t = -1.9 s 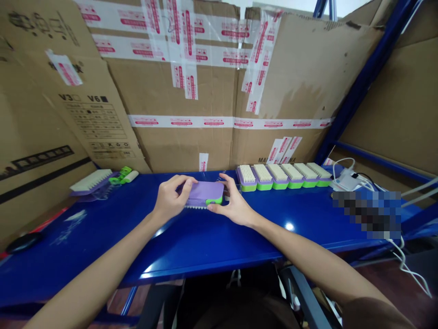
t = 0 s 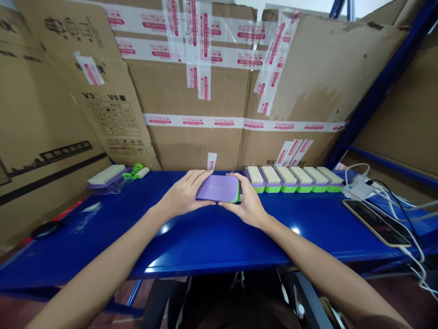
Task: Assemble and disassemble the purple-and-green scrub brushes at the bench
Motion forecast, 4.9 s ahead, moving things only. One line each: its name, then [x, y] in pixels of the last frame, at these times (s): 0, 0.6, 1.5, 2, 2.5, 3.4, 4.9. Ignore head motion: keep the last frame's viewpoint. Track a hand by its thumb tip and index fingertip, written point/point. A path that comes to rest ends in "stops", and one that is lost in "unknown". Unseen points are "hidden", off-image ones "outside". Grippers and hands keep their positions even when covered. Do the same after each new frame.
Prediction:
left hand: [214, 203]/[214, 172] [212, 200]/[211, 175] [213, 199]/[211, 180] [215, 199]/[213, 183] [214, 200]/[212, 183] [212, 199]/[213, 185] [217, 193]/[215, 181]
right hand: [218, 204]/[228, 174] [221, 202]/[227, 175] [222, 204]/[229, 180] [225, 204]/[228, 182] [226, 206]/[228, 182] [229, 206]/[228, 186] [225, 198]/[232, 179]

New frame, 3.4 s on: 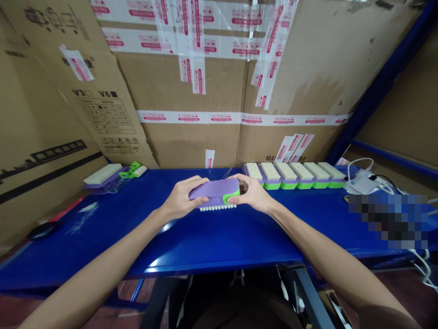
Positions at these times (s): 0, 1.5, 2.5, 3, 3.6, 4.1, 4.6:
green U-shaped brush end cap: [233, 195] [237, 186] [236, 189] stops
left hand: [208, 197]/[210, 183] [214, 191]/[212, 178] [215, 194]/[211, 179] stops
right hand: [225, 204]/[226, 183] [221, 196]/[230, 177] [220, 200]/[227, 179] [219, 198]/[226, 181] [217, 198]/[230, 180] stops

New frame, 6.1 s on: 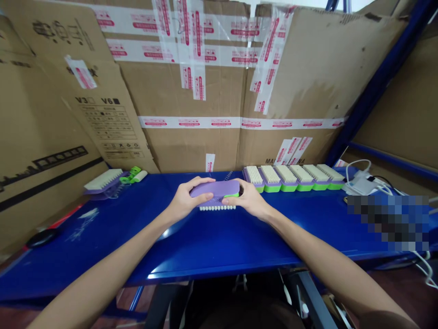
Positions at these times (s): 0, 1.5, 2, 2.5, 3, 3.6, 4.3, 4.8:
purple scrub brush body with white bristles: [216, 193] [215, 196] [215, 188] [203, 181] [201, 172] [201, 171] [210, 183] [212, 184]
green U-shaped brush end cap: [233, 195] [231, 201] [228, 194] [238, 182] [238, 181] [221, 214] stops
left hand: [214, 193]/[214, 181] [213, 195]/[215, 183] [216, 192]/[212, 176] [197, 176]/[199, 172] [185, 164]/[197, 170] [185, 164]/[203, 171] [199, 173]/[205, 177] [201, 175]/[206, 177]
right hand: [219, 202]/[225, 186] [224, 205]/[226, 190] [221, 198]/[227, 182] [231, 189]/[234, 176] [231, 187]/[237, 171] [214, 224]/[219, 212] [220, 202]/[223, 197] [217, 211]/[222, 206]

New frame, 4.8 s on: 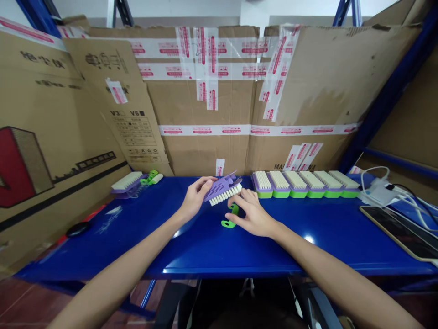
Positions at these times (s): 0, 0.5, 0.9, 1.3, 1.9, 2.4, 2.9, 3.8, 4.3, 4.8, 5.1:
left hand: [212, 179]/[216, 181] [212, 183]/[212, 179] [214, 184]/[213, 178] [217, 186]/[213, 177] [213, 184]/[211, 176] [211, 181]/[208, 176] [213, 183]/[210, 177] [210, 180]/[211, 178] [220, 187]/[226, 187] [217, 186]/[229, 186] [222, 190]/[228, 185]
right hand: [226, 214]/[231, 209] [227, 213]/[230, 207] [229, 209]/[231, 204] [230, 209]/[230, 203] [233, 202]/[233, 200] [234, 201]/[233, 195] [234, 200]/[234, 196] [234, 202]/[230, 197] [244, 191]/[240, 185] [227, 211]/[223, 186] [228, 209]/[225, 186]

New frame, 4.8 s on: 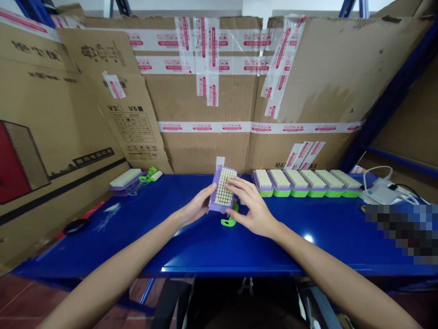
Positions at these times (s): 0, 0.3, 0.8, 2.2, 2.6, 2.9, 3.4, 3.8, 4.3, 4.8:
purple scrub brush body with white bristles: [222, 189] [222, 190] [224, 195] [221, 202] [217, 192] [212, 187] [219, 187] [222, 191] [223, 186] [227, 182]
left hand: [217, 184]/[229, 185] [222, 188]/[228, 183] [222, 193]/[230, 186] [222, 190]/[226, 183] [213, 179]/[218, 179] [205, 171]/[215, 176] [218, 188]/[215, 169] [227, 204]/[225, 179] [225, 196]/[214, 171] [216, 179]/[216, 182]
right hand: [227, 210]/[223, 184] [228, 208]/[225, 184] [220, 219]/[238, 174] [232, 200]/[235, 180] [231, 201]/[233, 181] [227, 208]/[226, 203] [231, 201]/[234, 183] [228, 204]/[235, 172] [233, 195]/[240, 178] [236, 193]/[243, 183]

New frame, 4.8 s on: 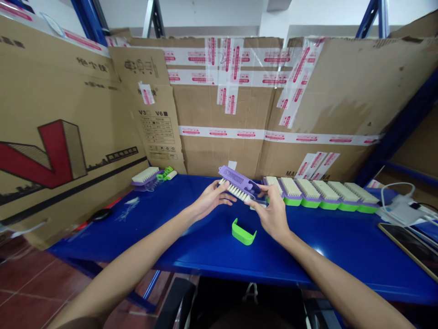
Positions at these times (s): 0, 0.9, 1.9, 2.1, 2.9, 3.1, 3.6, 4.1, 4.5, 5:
purple scrub brush body with white bristles: [240, 186] [231, 178] [211, 181] [209, 182] [195, 184] [195, 184] [184, 181] [174, 179] stops
left hand: [230, 182]/[229, 185] [229, 182]/[230, 180] [210, 182]/[209, 175] [208, 182]/[206, 175] [196, 179]/[195, 176] [199, 182]/[201, 180] [186, 183]/[190, 180] [180, 185]/[182, 173] [183, 184]/[184, 170] [189, 181]/[187, 172]
right hand: [248, 198]/[255, 188] [247, 201]/[245, 200] [243, 205]/[242, 206] [242, 207]/[241, 208] [238, 212]/[239, 216] stops

